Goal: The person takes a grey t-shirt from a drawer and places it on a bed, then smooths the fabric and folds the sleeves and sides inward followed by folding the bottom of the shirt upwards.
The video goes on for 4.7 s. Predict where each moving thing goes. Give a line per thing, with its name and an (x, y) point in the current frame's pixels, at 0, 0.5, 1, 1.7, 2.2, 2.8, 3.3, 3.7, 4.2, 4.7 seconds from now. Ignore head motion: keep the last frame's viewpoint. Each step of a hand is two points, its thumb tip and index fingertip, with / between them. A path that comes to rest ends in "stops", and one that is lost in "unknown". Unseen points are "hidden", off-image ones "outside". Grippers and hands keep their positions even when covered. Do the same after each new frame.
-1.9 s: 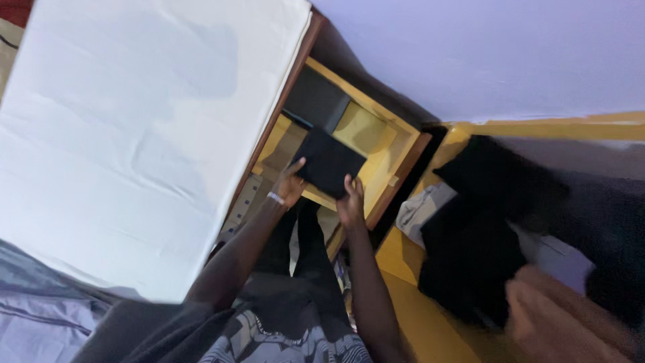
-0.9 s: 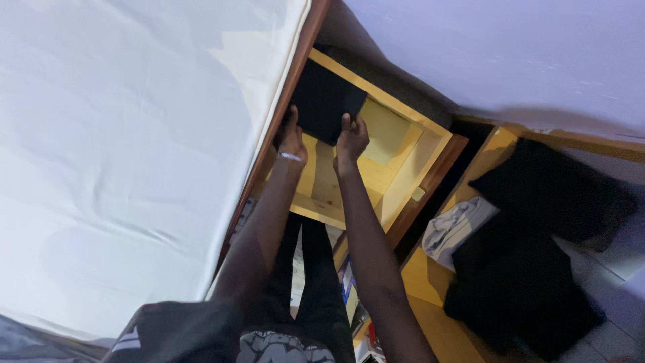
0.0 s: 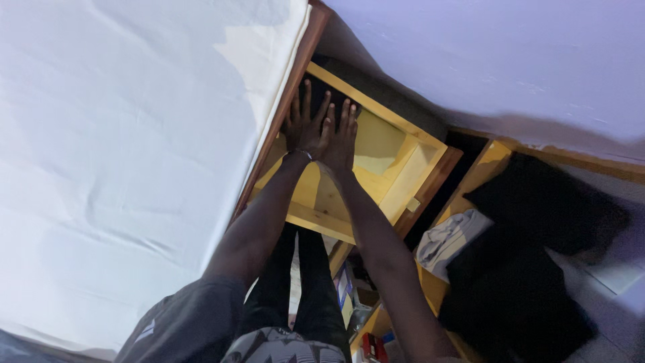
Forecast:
folded black garment: (322, 98) (326, 130) outside stops
grey t-shirt with logo: hidden hidden hidden outside outside outside (96, 357) outside outside hidden
folded lavender trousers: outside outside outside outside outside outside outside outside outside (23, 336)
left hand: (328, 121)/(328, 92) (332, 136)/(331, 104) (313, 231)/(315, 220) (211, 293)/(213, 281) (181, 337)/(178, 326) (133, 333)/(102, 342) (81, 332)/(86, 328) outside outside/(69, 359) (174, 306)/(159, 295)
right hand: (303, 137)/(335, 102) (334, 179)/(352, 162) (330, 237)/(332, 228) (314, 254)/(310, 248) (263, 256)/(259, 251) (179, 297)/(181, 287) (148, 333)/(159, 315) (108, 345)/(114, 339) outside outside

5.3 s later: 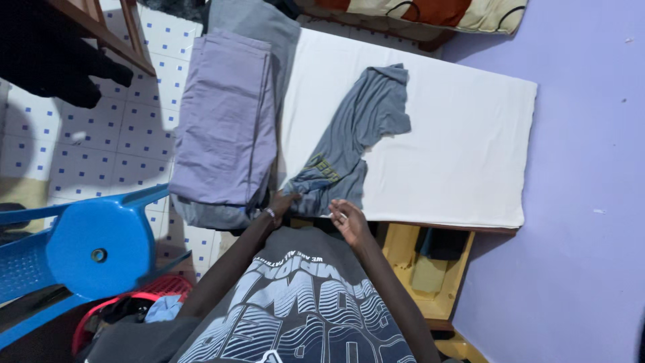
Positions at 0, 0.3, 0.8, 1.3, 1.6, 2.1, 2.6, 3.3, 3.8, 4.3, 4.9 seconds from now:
grey t-shirt with logo: (351, 136) (351, 136) (327, 147) (319, 127) (328, 166) (331, 173) (327, 172) (333, 151) (332, 158) (332, 140) (325, 196)
left hand: (305, 191)/(302, 188) (300, 195)/(295, 181) (258, 190)/(248, 165) (228, 146)/(225, 141) (233, 185)/(243, 178) (311, 145)/(321, 136) (301, 138)/(302, 135) (285, 178)/(287, 169) (232, 194)/(232, 187) (232, 90)/(234, 83) (263, 141)/(265, 137)
right hand: (341, 203)/(340, 201) (358, 164)/(350, 167) (397, 109)/(384, 104) (451, 169)/(449, 165) (395, 215)/(396, 215) (396, 159)/(401, 152) (402, 158)/(403, 154) (413, 208)/(413, 204) (411, 222)/(406, 224) (458, 202)/(461, 191) (420, 214)/(414, 205)

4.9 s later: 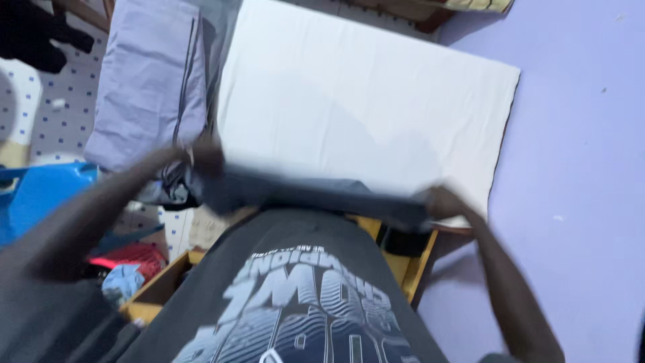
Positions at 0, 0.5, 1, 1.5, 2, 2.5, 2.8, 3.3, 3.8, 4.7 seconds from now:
grey t-shirt with logo: (312, 195) (487, 63) (357, 104) (364, 106) (362, 106) (344, 111) (343, 110) (344, 104) (350, 105) (348, 99)
left hand: (249, 138)/(252, 134) (225, 92)/(232, 87) (259, 150)/(268, 146) (258, 163)/(274, 159) (265, 178)/(273, 165) (306, 188)/(314, 179) (302, 192)/(312, 180) (310, 186)/(314, 184) (252, 135)/(242, 135) (268, 162)/(253, 166)

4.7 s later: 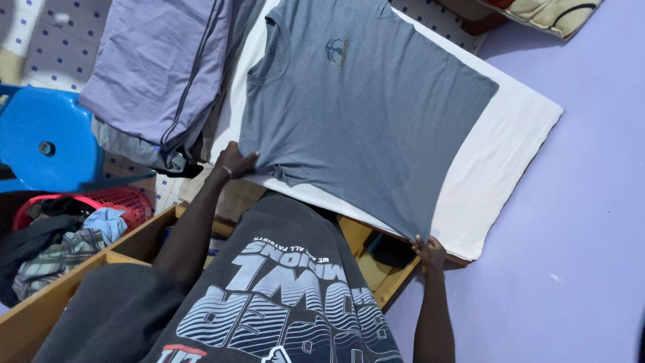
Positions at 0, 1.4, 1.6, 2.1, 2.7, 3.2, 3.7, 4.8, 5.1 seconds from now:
grey t-shirt with logo: (358, 116) (350, 119) (342, 136) (333, 168) (328, 176) (326, 183) (344, 168) (359, 139) (359, 134)
left hand: (257, 153)/(239, 152) (231, 72)/(220, 53) (248, 62)/(236, 42) (245, 84)/(250, 73) (272, 90)/(260, 59) (283, 44)/(277, 44) (264, 131)/(247, 112) (242, 176)/(231, 175) (245, 180)/(232, 177)
right hand: (416, 231)/(419, 230) (419, 223)/(421, 230) (443, 199)/(439, 203) (468, 161)/(479, 155) (481, 173)/(479, 175) (479, 177)/(482, 182) (456, 215)/(454, 224) (460, 253)/(457, 253) (448, 239)/(449, 241)

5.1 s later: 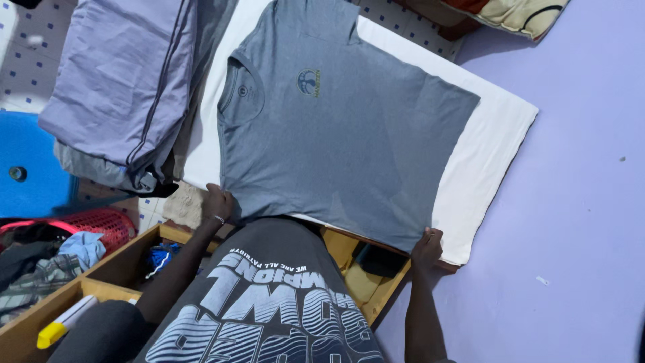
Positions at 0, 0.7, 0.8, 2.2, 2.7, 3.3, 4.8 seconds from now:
grey t-shirt with logo: (335, 133) (334, 118) (335, 118) (301, 171) (303, 174) (305, 166) (326, 121)
left hand: (228, 189)/(214, 188) (206, 98)/(197, 94) (207, 95)/(196, 87) (225, 60)/(216, 57) (244, 55)/(237, 54) (229, 77)/(214, 70) (211, 127)/(197, 130)
right hand: (429, 226)/(430, 228) (421, 216)/(424, 222) (422, 213)/(425, 218) (442, 144)/(449, 149) (387, 115)/(388, 118) (316, 74)/(321, 76) (236, 195)/(232, 191)

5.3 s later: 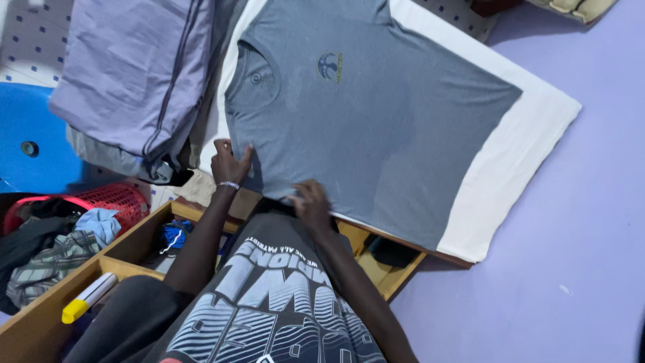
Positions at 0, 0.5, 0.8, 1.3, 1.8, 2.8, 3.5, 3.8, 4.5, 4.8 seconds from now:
left hand: (247, 146)/(228, 146) (289, 171)/(288, 166) (334, 202)/(336, 196) (330, 205)/(338, 199) (407, 203)/(403, 206) (421, 258)/(419, 250) (443, 258)/(445, 251) (437, 231)/(449, 225) (403, 103)/(419, 75) (405, 87)/(424, 62)
right hand: (290, 199)/(293, 187) (332, 205)/(334, 201) (428, 217)/(436, 219) (450, 231)/(457, 232) (414, 223)/(426, 221) (535, 102)/(533, 105) (551, 90)/(557, 86) (529, 103)/(561, 102) (460, 122)/(486, 103) (482, 119)/(517, 106)

